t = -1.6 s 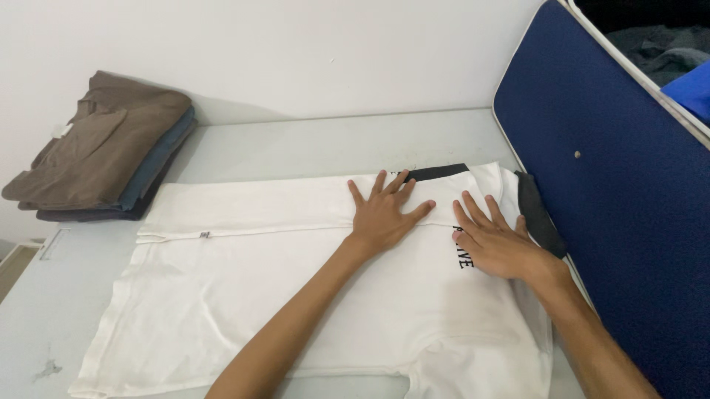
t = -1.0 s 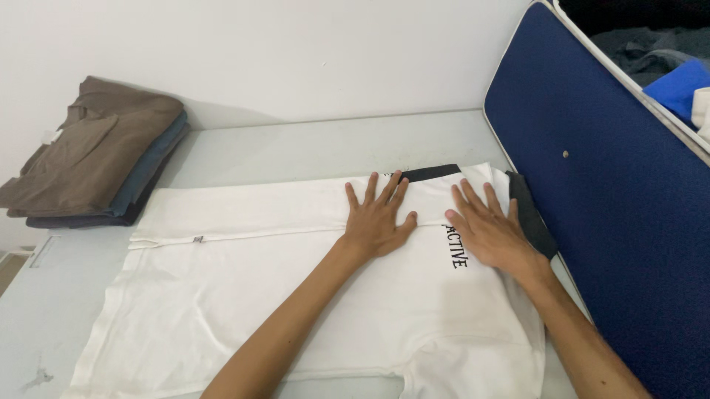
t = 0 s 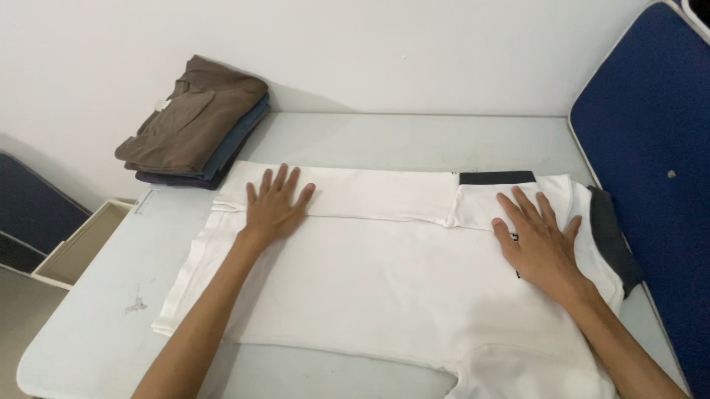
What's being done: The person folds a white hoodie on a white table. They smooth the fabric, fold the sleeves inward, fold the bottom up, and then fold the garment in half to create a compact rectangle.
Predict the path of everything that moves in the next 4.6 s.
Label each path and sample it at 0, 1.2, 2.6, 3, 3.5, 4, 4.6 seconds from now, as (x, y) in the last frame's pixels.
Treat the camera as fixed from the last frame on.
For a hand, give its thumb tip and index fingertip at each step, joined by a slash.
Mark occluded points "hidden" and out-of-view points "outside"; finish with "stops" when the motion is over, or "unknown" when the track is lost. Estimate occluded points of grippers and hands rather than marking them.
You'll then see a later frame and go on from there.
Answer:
white shirt with dark collar and cuffs: (386, 244) (392, 206) (388, 200) stops
left hand: (313, 190)/(294, 167) (305, 156)/(288, 136) (297, 204)/(286, 178) (279, 200)/(264, 174) (281, 197)/(260, 174) (366, 233)/(358, 201) (323, 203)/(324, 194)
right hand: (496, 227)/(501, 199) (500, 183)/(508, 158) (467, 233)/(468, 203) (510, 229)/(523, 200) (520, 227)/(541, 201) (451, 256)/(446, 227) (475, 260)/(475, 241)

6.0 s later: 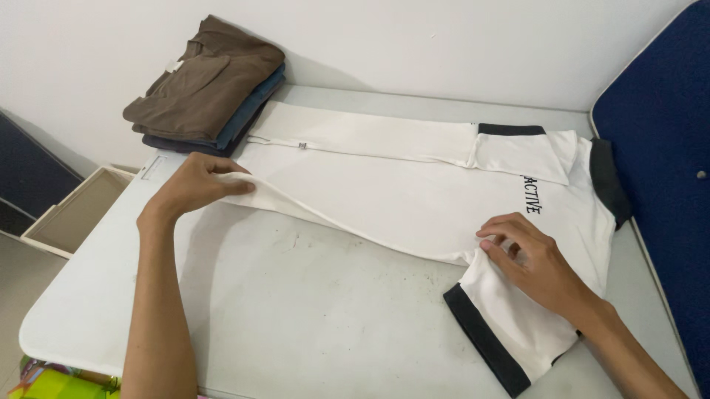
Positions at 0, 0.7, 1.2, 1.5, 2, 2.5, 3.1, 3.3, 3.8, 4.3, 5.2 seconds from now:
white shirt with dark collar and cuffs: (408, 186) (410, 185) (412, 177) (407, 177) (407, 180) (407, 177) (408, 171) (406, 169) (408, 173) (406, 192) (407, 191)
left hand: (252, 193)/(248, 180) (253, 168)/(256, 159) (256, 158)/(251, 151) (242, 164)/(241, 146) (235, 168)/(239, 151) (236, 160)/(238, 140) (240, 159)/(242, 135) (237, 166)/(248, 151) (238, 168)/(248, 163) (228, 156)/(239, 154) (221, 163)/(236, 162)
right hand: (483, 247)/(477, 238) (476, 328)/(500, 317) (580, 173)/(591, 169) (568, 242)/(593, 226) (585, 230)/(602, 224) (589, 207)/(593, 196) (562, 188)/(573, 161) (575, 197)/(592, 187) (555, 235)/(559, 219) (582, 220)/(578, 203) (572, 231)/(571, 210)

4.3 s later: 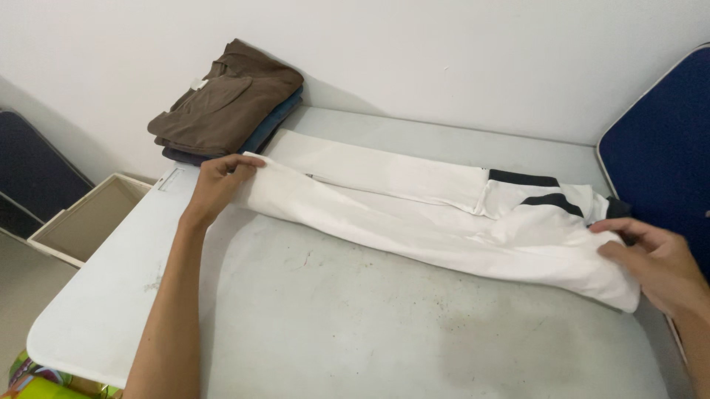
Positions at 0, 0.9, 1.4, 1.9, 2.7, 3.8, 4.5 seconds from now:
left hand: (252, 169)/(262, 168) (244, 175)/(258, 175) (257, 187)/(269, 172) (254, 189)/(267, 170) (259, 184)/(271, 162) (261, 184)/(274, 165) (312, 202)/(303, 174)
right hand: (598, 250)/(594, 233) (588, 261)/(586, 239) (577, 250)/(580, 212) (579, 254)/(579, 214) (584, 253)/(585, 215) (590, 241)/(589, 215) (386, 230)/(379, 203)

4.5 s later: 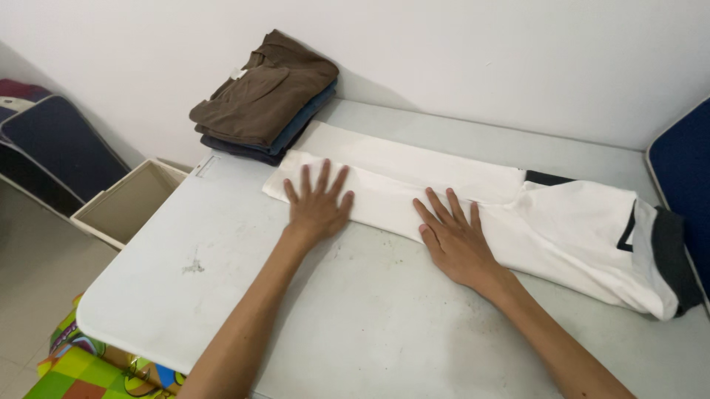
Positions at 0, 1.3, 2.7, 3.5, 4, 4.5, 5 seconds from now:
left hand: (350, 197)/(342, 169) (599, 296)/(601, 291) (429, 229)/(429, 205) (396, 217)/(379, 182) (365, 196)/(346, 167) (357, 192)/(337, 162) (341, 193)/(337, 158)
right hand: (423, 231)/(417, 203) (647, 301)/(652, 268) (597, 277)/(595, 254) (548, 299)/(544, 260) (629, 313)/(632, 289) (463, 239)/(462, 207) (456, 222)/(456, 196)

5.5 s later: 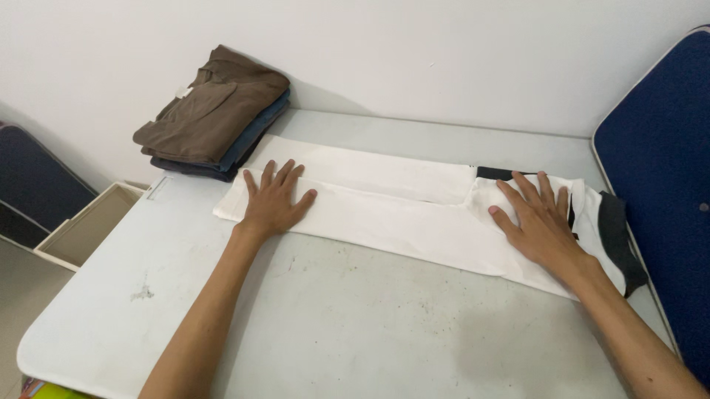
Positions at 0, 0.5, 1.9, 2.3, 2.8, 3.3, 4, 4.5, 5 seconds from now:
white shirt with dark collar and cuffs: (413, 207) (401, 226) (379, 240) (378, 237) (380, 241) (383, 239) (387, 242) (383, 242) (392, 241)
left hand: (312, 197)/(299, 169) (291, 228)/(274, 198) (454, 207)/(442, 209) (452, 197)/(440, 179) (480, 215)/(464, 212) (518, 253)/(500, 249) (498, 217)/(496, 194) (460, 209)/(456, 170) (543, 270)/(533, 228)
right hand: (493, 215)/(501, 188) (483, 237)/(489, 202) (554, 244)/(558, 232) (548, 245)/(559, 239) (550, 245)/(562, 230) (549, 246)/(556, 232) (549, 247)/(564, 223) (551, 245)/(560, 229) (558, 253)/(564, 223)

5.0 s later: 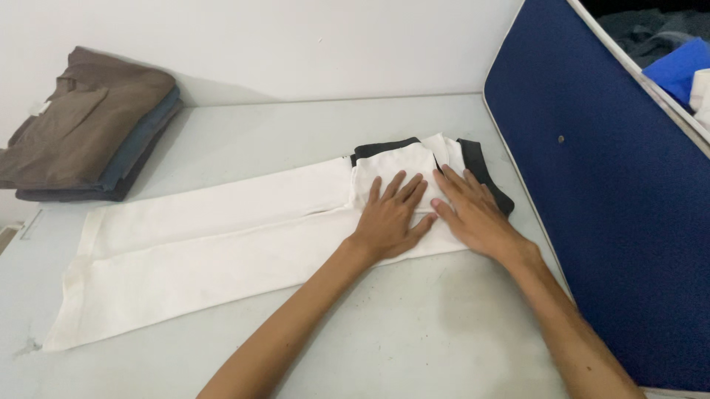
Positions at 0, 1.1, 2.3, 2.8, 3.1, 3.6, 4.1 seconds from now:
left hand: (432, 218)/(421, 181) (363, 170)/(345, 142) (359, 164)/(366, 140) (367, 169)/(365, 146) (422, 230)/(422, 198) (425, 245)/(427, 205) (426, 245)/(425, 206)
right hand: (441, 199)/(443, 171) (470, 235)/(455, 201) (453, 203)/(439, 179) (453, 200)/(452, 185) (452, 194)/(453, 180) (457, 185)/(461, 179) (444, 193)/(459, 172)

